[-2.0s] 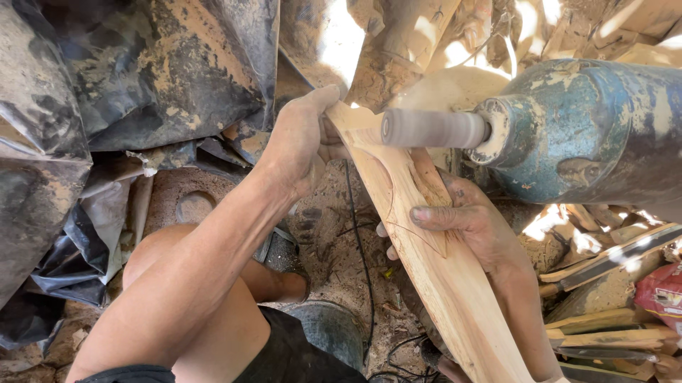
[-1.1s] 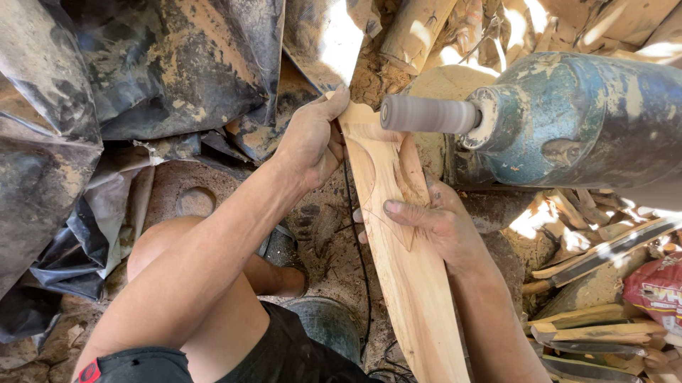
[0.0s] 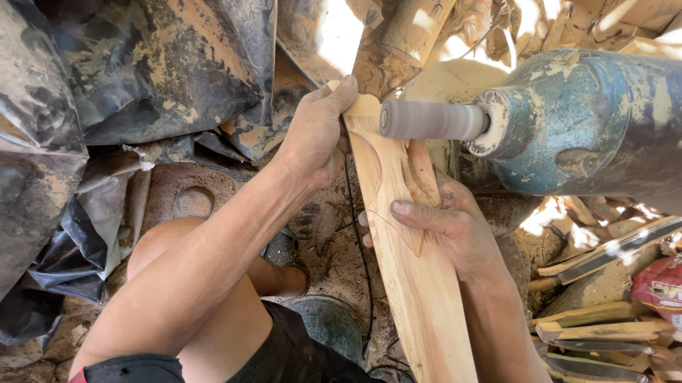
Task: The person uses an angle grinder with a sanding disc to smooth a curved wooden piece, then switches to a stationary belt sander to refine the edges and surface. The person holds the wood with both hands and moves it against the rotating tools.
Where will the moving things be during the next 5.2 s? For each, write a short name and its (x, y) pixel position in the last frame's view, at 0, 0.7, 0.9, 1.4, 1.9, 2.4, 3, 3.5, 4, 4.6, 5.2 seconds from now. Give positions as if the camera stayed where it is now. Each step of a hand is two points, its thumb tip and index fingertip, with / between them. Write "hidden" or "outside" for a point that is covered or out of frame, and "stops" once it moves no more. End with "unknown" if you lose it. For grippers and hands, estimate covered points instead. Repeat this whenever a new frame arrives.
curved carved wooden piece: (413, 255) (399, 254) (404, 256) (403, 258) (405, 257) (411, 256) (411, 273) (433, 257) (431, 258) (404, 272) (406, 270)
left hand: (346, 77)/(365, 89) (331, 74)/(351, 80) (334, 77)/(353, 84) (340, 83)/(361, 92) (331, 79)/(350, 83) (343, 79)/(362, 86) (340, 97)/(369, 111) (341, 77)/(364, 97) (346, 78)/(366, 101) (378, 160)/(378, 133) (376, 157)/(377, 132)
right hand: (398, 209)/(384, 180) (380, 210)/(369, 184) (386, 210)/(372, 186) (386, 214)/(374, 191) (386, 210)/(373, 182) (394, 212)/(382, 182) (393, 228)/(387, 198) (414, 210)/(399, 180) (415, 212)/(398, 180) (393, 228)/(391, 195) (388, 224)/(389, 181)

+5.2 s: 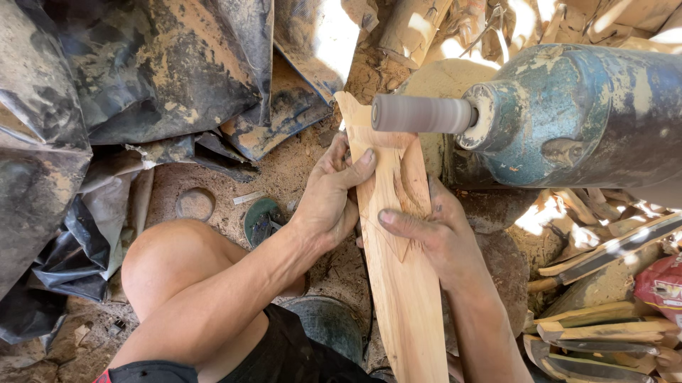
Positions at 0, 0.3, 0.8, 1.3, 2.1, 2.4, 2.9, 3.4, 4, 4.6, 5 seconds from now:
curved carved wooden piece: (400, 262) (400, 262) (399, 270) (399, 258) (397, 275) (395, 269) (401, 268) (402, 275) (398, 300) (402, 208) (399, 161)
left hand: (370, 151)/(371, 127) (371, 152)/(371, 127) (380, 157)/(378, 129) (388, 147)/(386, 125) (395, 165)/(390, 135) (394, 157)/(393, 132) (406, 161)/(406, 134) (407, 168)/(407, 147) (397, 194)/(404, 179) (356, 100)/(379, 93) (359, 60)/(384, 55)
right hand: (382, 215)/(383, 175) (383, 216)/(381, 182) (391, 223)/(389, 183) (399, 213)/(391, 183) (399, 228)/(388, 201) (398, 223)/(392, 197) (410, 224)/(398, 203) (412, 233)/(405, 207) (403, 269)/(398, 233) (400, 229)/(394, 204) (394, 178)/(391, 162)

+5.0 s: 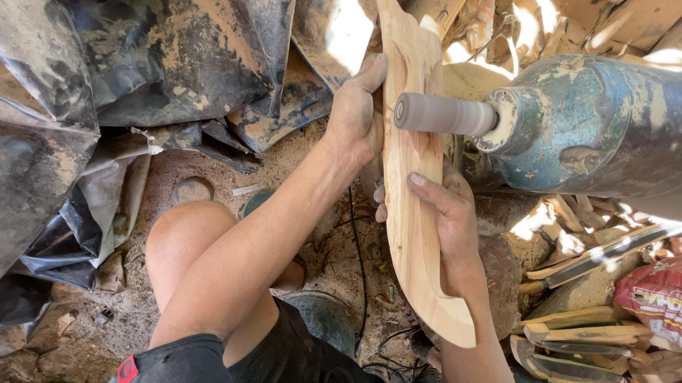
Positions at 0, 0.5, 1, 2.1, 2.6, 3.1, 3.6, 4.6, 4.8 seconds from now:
curved carved wooden piece: (412, 160) (408, 139) (407, 141) (411, 187) (415, 189) (409, 204) (406, 208) (405, 234) (402, 234)
left hand: (378, 57)/(402, 53) (377, 31)/(397, 22) (375, 33)/(396, 25) (383, 76)/(406, 69) (392, 76)/(410, 67) (381, 99)/(403, 90) (382, 95)/(405, 87) (400, 192)/(400, 157) (395, 185)/(398, 159)
right hand: (411, 176)/(406, 160) (404, 157)/(396, 134) (404, 152)/(397, 132) (405, 197)/(398, 182) (409, 201)/(399, 183) (399, 223)/(397, 197) (400, 222)/(394, 200) (397, 260)/(401, 230) (393, 260)/(398, 225)

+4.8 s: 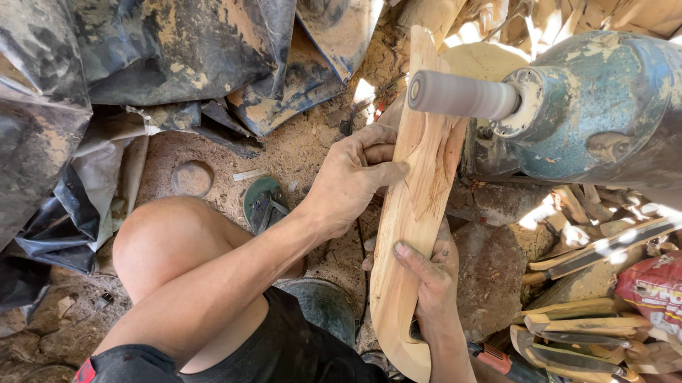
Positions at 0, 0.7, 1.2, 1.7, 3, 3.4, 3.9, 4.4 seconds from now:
curved carved wooden piece: (410, 220) (408, 171) (407, 131) (406, 165) (406, 213) (401, 235) (402, 220) (401, 230)
left hand: (406, 168)/(409, 141) (379, 56)/(398, 59) (378, 18)/(399, 22) (387, 39)/(406, 35) (396, 104)/(419, 92) (389, 137)/(415, 125) (392, 115)/(414, 100) (392, 129)/(409, 108)
right hand: (401, 247)/(406, 211) (396, 191)/(396, 161) (397, 150)/(398, 120) (391, 188)/(391, 164) (395, 246)/(393, 220) (385, 270)/(375, 252) (388, 255)/(390, 224) (385, 264)/(380, 241)

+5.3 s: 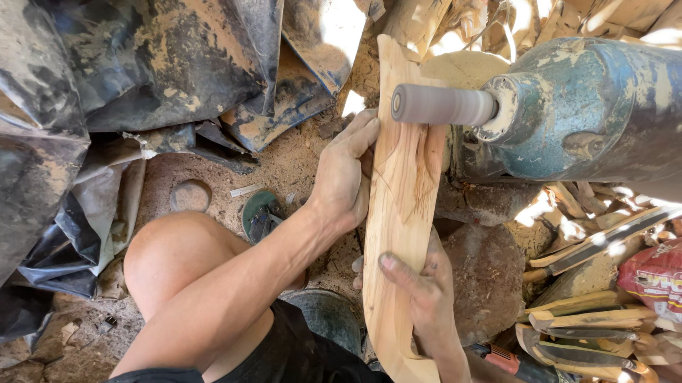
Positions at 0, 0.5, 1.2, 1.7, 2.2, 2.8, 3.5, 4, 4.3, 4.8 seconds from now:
curved carved wooden piece: (401, 221) (401, 207) (353, 233) (242, 212) (370, 157) (404, 113) (407, 65) (408, 72) (406, 110) (385, 156)
left hand: (372, 121)/(389, 106) (371, 110)/(391, 95) (313, 143)/(320, 137) (178, 302)/(157, 255) (322, 126)/(350, 125) (329, 59)/(390, 64) (332, 15)/(392, 23) (332, 26)/(393, 31) (333, 64)/(390, 66) (359, 97)/(372, 88)
right hand: (385, 252)/(384, 228) (383, 239)/(375, 233) (360, 289)/(371, 243) (296, 265)/(262, 239) (376, 224)/(373, 180) (399, 182)/(408, 136) (397, 149)/(403, 119) (398, 165)/(408, 120) (393, 207)/(407, 148) (374, 236)/(396, 182)

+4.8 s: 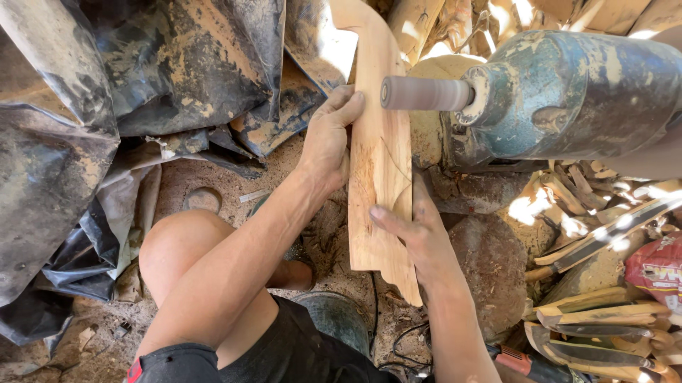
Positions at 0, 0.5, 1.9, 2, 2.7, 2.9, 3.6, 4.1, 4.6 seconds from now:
curved carved wooden piece: (382, 144) (371, 105) (383, 133) (383, 127) (383, 103) (382, 96) (381, 84) (383, 78) (385, 108)
left hand: (356, 92)/(368, 85) (341, 46)/(362, 47) (361, 72)/(378, 72) (359, 67)/(374, 64) (364, 41)/(384, 44) (366, 37)/(384, 39) (368, 40)/(380, 32) (367, 31)/(382, 27) (370, 63)/(376, 61)
right hand: (374, 213)/(393, 169) (368, 163)/(364, 146) (373, 198)/(378, 168) (373, 191)/(381, 161) (369, 162)/(374, 141) (364, 154)/(369, 141) (354, 135)/(361, 121) (353, 133)/(372, 116) (357, 169)/(372, 144)

